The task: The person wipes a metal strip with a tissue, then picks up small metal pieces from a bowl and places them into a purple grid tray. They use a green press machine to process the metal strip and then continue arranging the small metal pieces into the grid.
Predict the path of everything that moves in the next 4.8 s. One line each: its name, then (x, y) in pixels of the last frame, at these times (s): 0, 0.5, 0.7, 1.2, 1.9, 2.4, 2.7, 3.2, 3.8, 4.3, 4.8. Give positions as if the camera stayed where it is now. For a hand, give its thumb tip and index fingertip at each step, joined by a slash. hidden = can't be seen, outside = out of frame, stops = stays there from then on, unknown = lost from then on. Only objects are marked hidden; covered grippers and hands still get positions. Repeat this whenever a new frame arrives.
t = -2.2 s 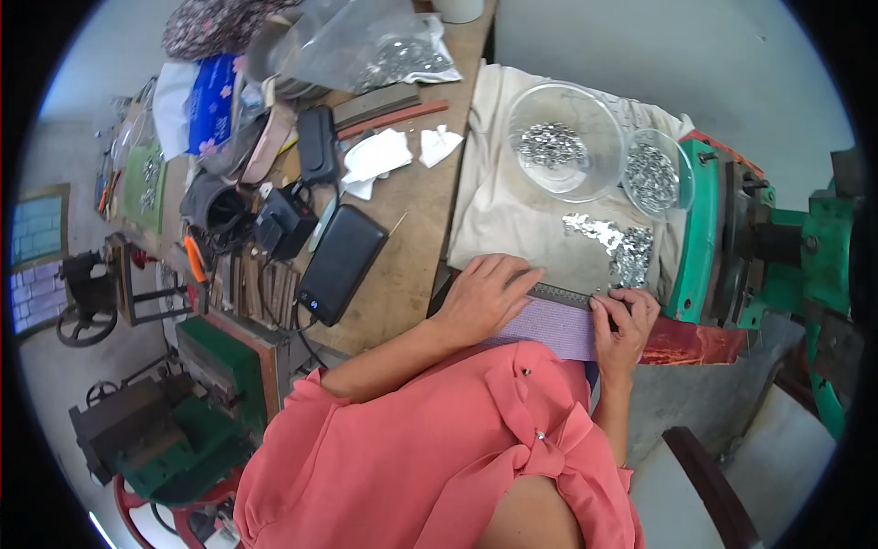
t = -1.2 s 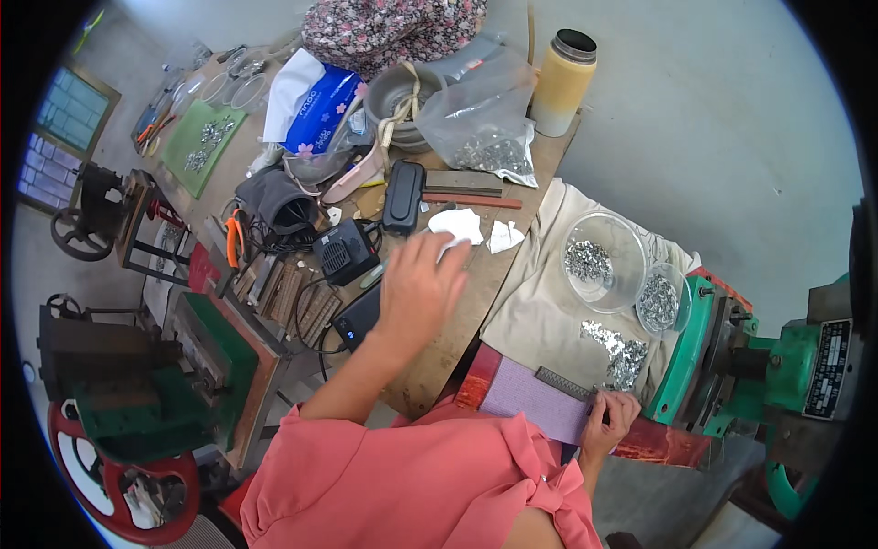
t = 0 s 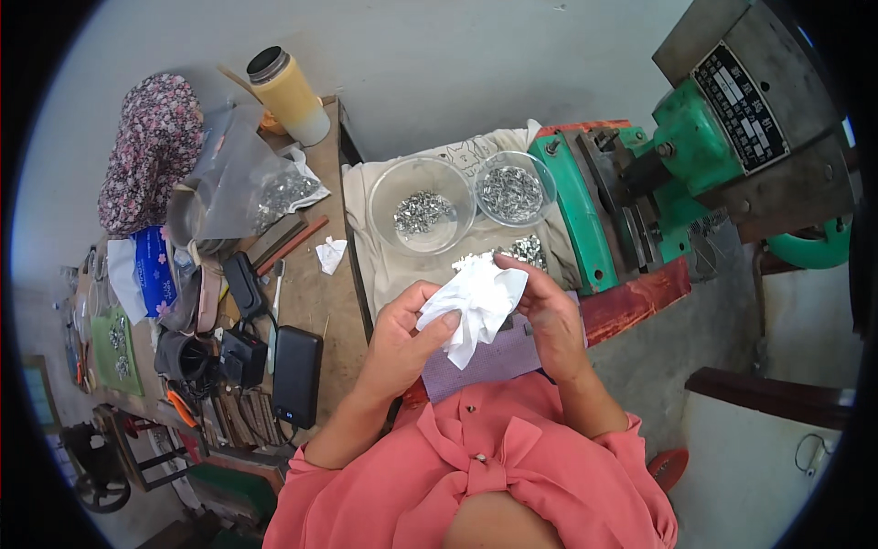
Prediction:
crumpled white tissue: (475, 302) (487, 297) (481, 302) (478, 294) (483, 317) (485, 335) (553, 509) (544, 509) (481, 524) (557, 520) (579, 528)
left hand: (452, 313)/(456, 301) (467, 307)/(460, 291) (451, 296)/(454, 298) (445, 292)/(451, 291) (458, 295)/(460, 287) (455, 320)/(456, 313) outside outside outside outside outside
right hand: (528, 303)/(499, 266) (507, 289)/(505, 276) (506, 291)/(501, 279) (511, 290)/(493, 276) (504, 297)/(500, 288) (517, 318)/(510, 301) (577, 521)/(579, 483) outside outside/(588, 531) outside outside/(562, 527)

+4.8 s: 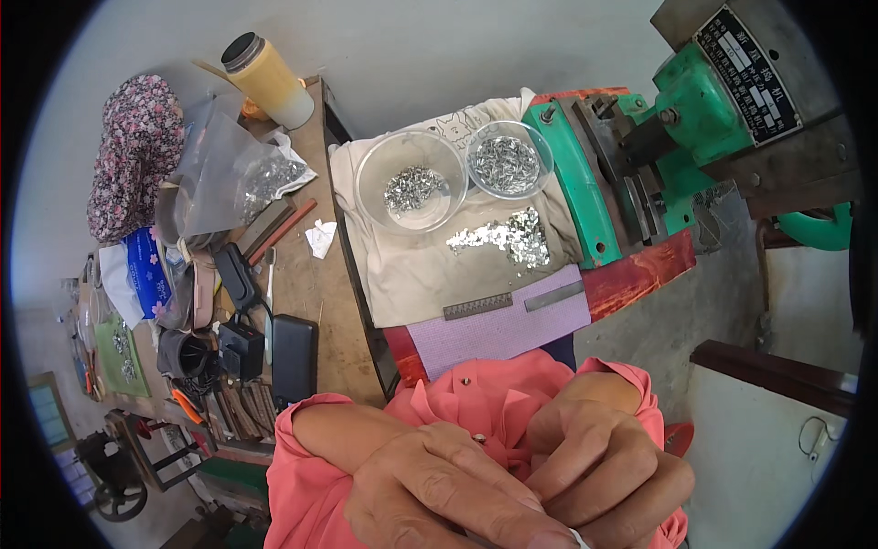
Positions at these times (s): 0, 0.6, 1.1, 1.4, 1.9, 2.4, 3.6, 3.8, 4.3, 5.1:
crumpled white tissue: (579, 539) (500, 446) (564, 357) (494, 243) (497, 297) (493, 278) (508, 288) (598, 508) (562, 514) (549, 509)
left hand: outside outside (477, 439)/(468, 410) (499, 315)/(501, 243) (475, 292)/(460, 234) (456, 271)/(446, 240) (463, 313)/(429, 297) outside/(455, 546) outside outside
right hand: outside/(562, 534) outside/(652, 511) (556, 455)/(621, 353) (495, 302)/(501, 217) (504, 298)/(479, 262) (524, 288)/(490, 238) (537, 304)/(533, 272) (658, 514)/(658, 498) outside/(607, 505) (570, 531)/(592, 484)

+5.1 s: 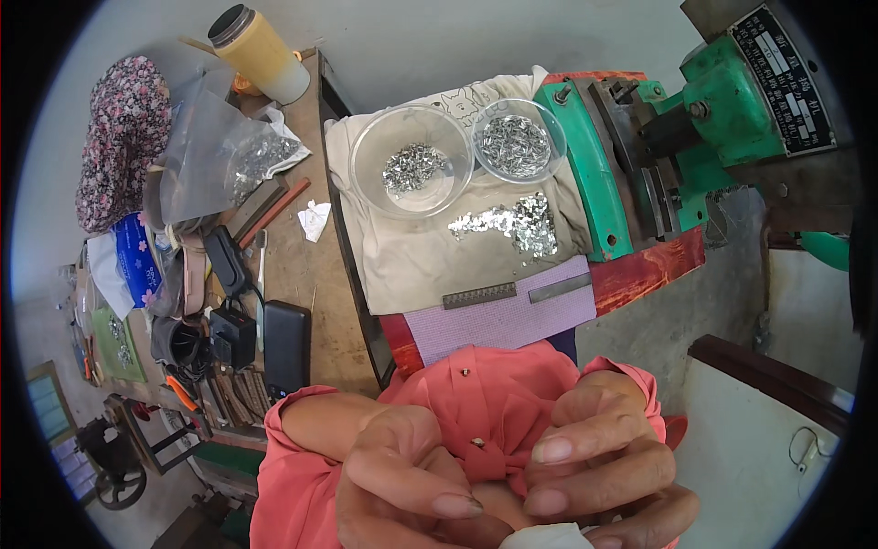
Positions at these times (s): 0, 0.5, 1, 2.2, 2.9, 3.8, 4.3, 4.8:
crumpled white tissue: (546, 538) (557, 519) (531, 281) (471, 293) (531, 543) (553, 544) (328, 256) (266, 269)
left hand: outside (522, 535)/(483, 523) (510, 337)/(513, 298) (452, 320)/(449, 301) outside outside (320, 274)/(301, 248) (232, 255)/(229, 245)
right hand: outside/(593, 516) (535, 530)/(574, 502) (543, 307)/(537, 271) (493, 294)/(488, 270) outside (521, 546)/(540, 505) (522, 306)/(520, 266) (565, 277)/(571, 236)

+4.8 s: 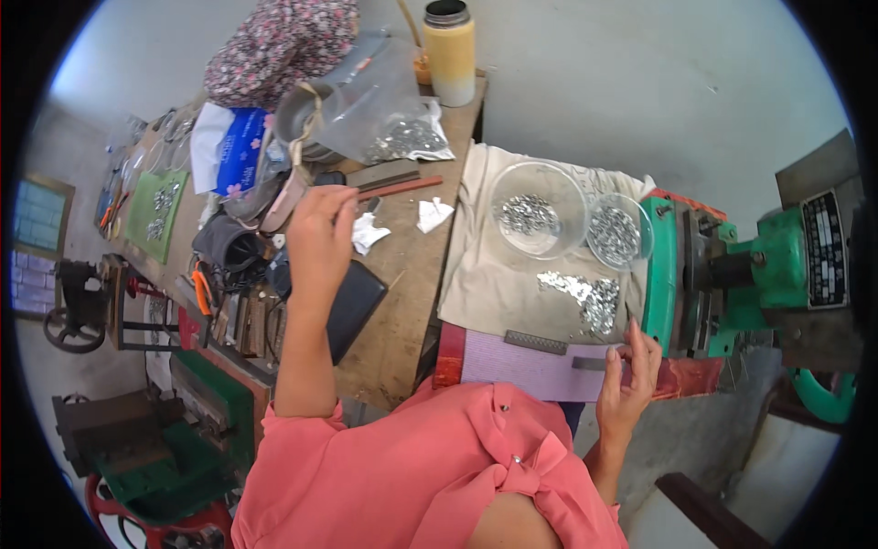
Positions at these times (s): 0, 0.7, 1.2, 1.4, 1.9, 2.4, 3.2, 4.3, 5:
left hand: (350, 203)/(351, 193) (491, 332)/(498, 327) (485, 354)/(486, 323) (485, 355)/(491, 325) (490, 360)/(494, 337) (493, 353)/(494, 325) (495, 354)/(497, 338) (504, 345)/(506, 329) (501, 346)/(501, 328)
right hand: (612, 354)/(632, 321) (604, 381)/(613, 363) (593, 396)/(599, 381) (594, 405)/(599, 395) (587, 417)/(591, 411) (576, 376)/(580, 364) (562, 369)/(571, 348) (569, 358)/(577, 342) (586, 346)/(594, 330)

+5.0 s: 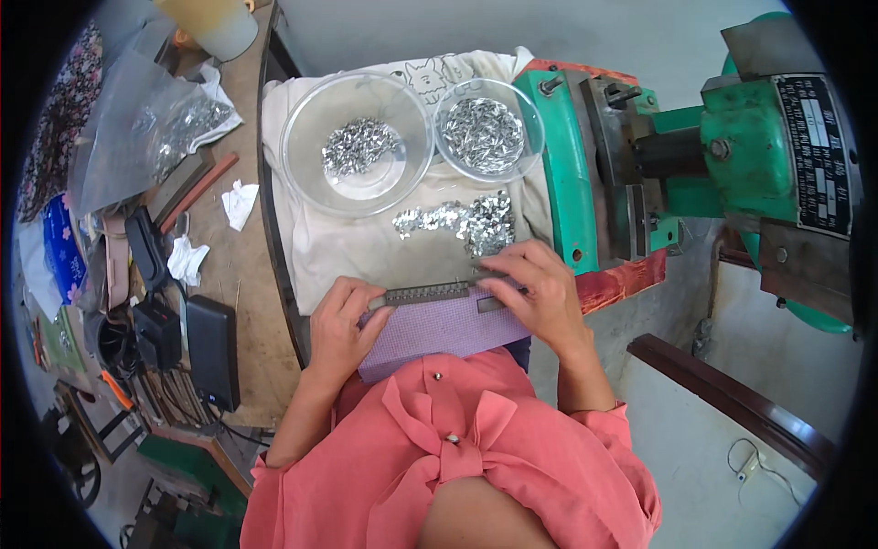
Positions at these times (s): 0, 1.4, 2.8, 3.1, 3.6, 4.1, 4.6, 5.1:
pinch of small silver metal pieces: hidden (462, 114) (499, 124) (513, 129) (513, 130) (518, 123) (525, 112) (543, 111)
left hand: (388, 312)/(378, 292) (379, 297)/(374, 295) (447, 216)/(450, 199) (506, 140)/(501, 119) (508, 139)/(508, 121) (510, 128)/(504, 123) (513, 118)/(504, 113) (533, 118)/(534, 118)
right hand: (488, 284)/(492, 262) (461, 116)/(476, 112) (496, 121)/(494, 122) (511, 125)/(506, 130) (520, 124)/(513, 125) (520, 120)/(506, 121) (526, 120)/(507, 113) (554, 105)/(535, 112)

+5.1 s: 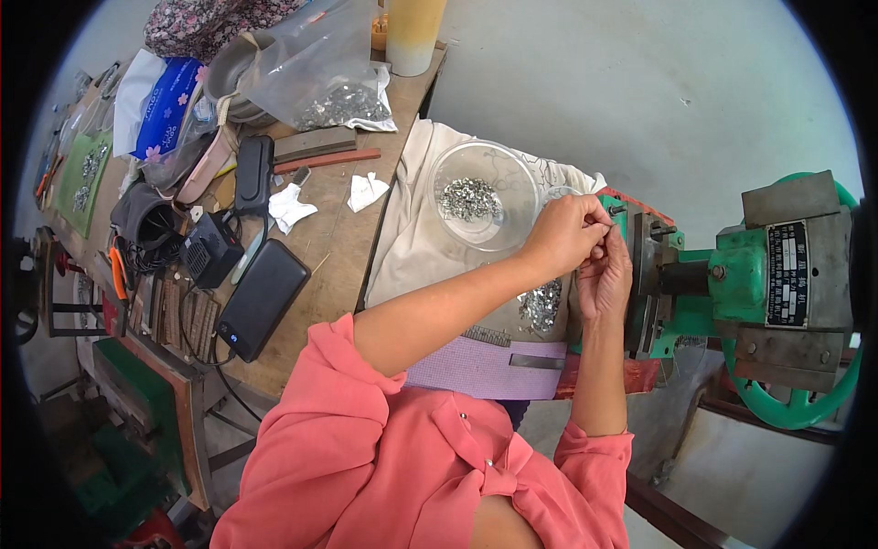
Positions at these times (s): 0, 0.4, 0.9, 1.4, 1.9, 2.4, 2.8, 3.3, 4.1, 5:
dark slotted metal jig bar: (484, 336) (484, 336) (484, 336) (484, 336) (484, 336) (473, 332) (473, 332) (466, 330) (448, 327) (453, 325)
pinch of small silver metal pieces: (609, 225) (604, 225) (593, 233) (540, 283) (481, 311) (481, 309) (487, 310) (481, 309) (444, 320) (442, 320)
left hand: (602, 228)/(601, 228) (595, 228)/(594, 226) (573, 254)/(580, 236) (461, 326)/(465, 317) (452, 345)/(457, 319) (445, 341)/(452, 324) (441, 342)/(447, 321) (429, 338)/(431, 315) (431, 338)/(430, 323) (433, 335)/(431, 323)
right hand: (617, 224)/(603, 224) (608, 223)/(597, 221) (591, 230)/(590, 231) (539, 282)/(541, 277) (485, 315)/(490, 311) (487, 315)/(490, 308) (491, 316)/(494, 309) (485, 316)/(488, 309) (449, 323)/(453, 317) (449, 325)/(454, 317)

